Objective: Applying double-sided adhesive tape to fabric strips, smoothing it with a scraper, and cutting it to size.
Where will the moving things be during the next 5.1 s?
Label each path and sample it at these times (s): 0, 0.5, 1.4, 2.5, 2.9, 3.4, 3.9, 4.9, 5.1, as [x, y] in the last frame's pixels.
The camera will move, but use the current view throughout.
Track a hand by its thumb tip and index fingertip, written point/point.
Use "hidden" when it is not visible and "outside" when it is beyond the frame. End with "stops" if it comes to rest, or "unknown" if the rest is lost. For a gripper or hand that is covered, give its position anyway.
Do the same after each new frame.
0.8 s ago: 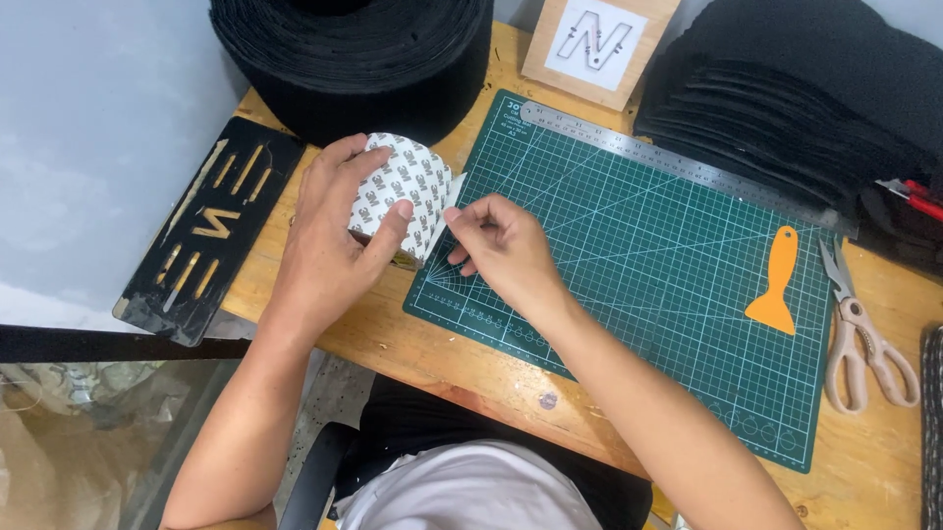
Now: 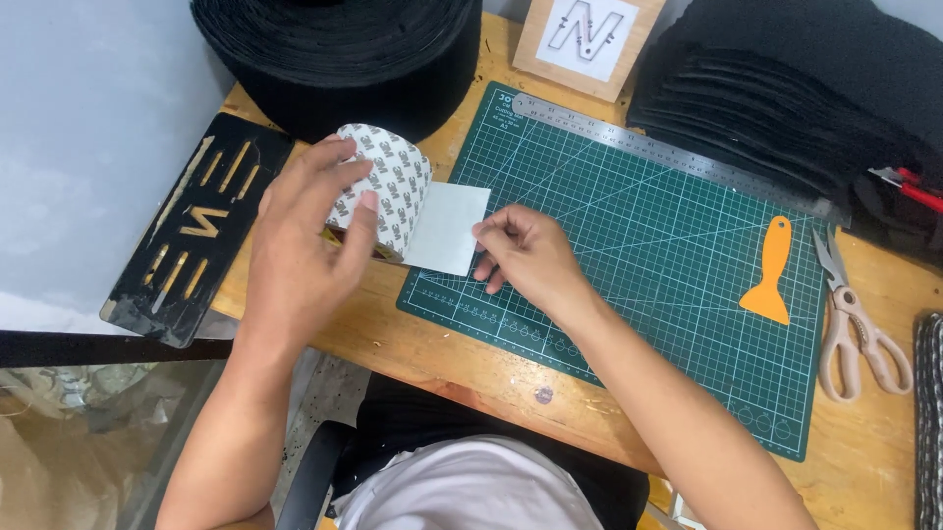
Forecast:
roll of white 3M double-sided tape: [380, 191] [375, 194] [388, 203] [392, 202] [400, 206] [403, 202] [407, 199] [402, 198] [396, 196]
left hand: [366, 195]/[375, 169] [350, 204]/[376, 165] [412, 223]/[357, 173] [363, 202]/[387, 177] [385, 213]/[364, 168] [363, 195]/[349, 162] [357, 192]/[349, 161] [345, 188]/[348, 162] [333, 181]/[339, 163]
right hand: [484, 236]/[476, 240] [511, 254]/[511, 269] [622, 287]/[619, 301] [687, 323]/[684, 338] [722, 338]/[722, 359] [738, 346]/[740, 364] [741, 348]/[744, 367] stops

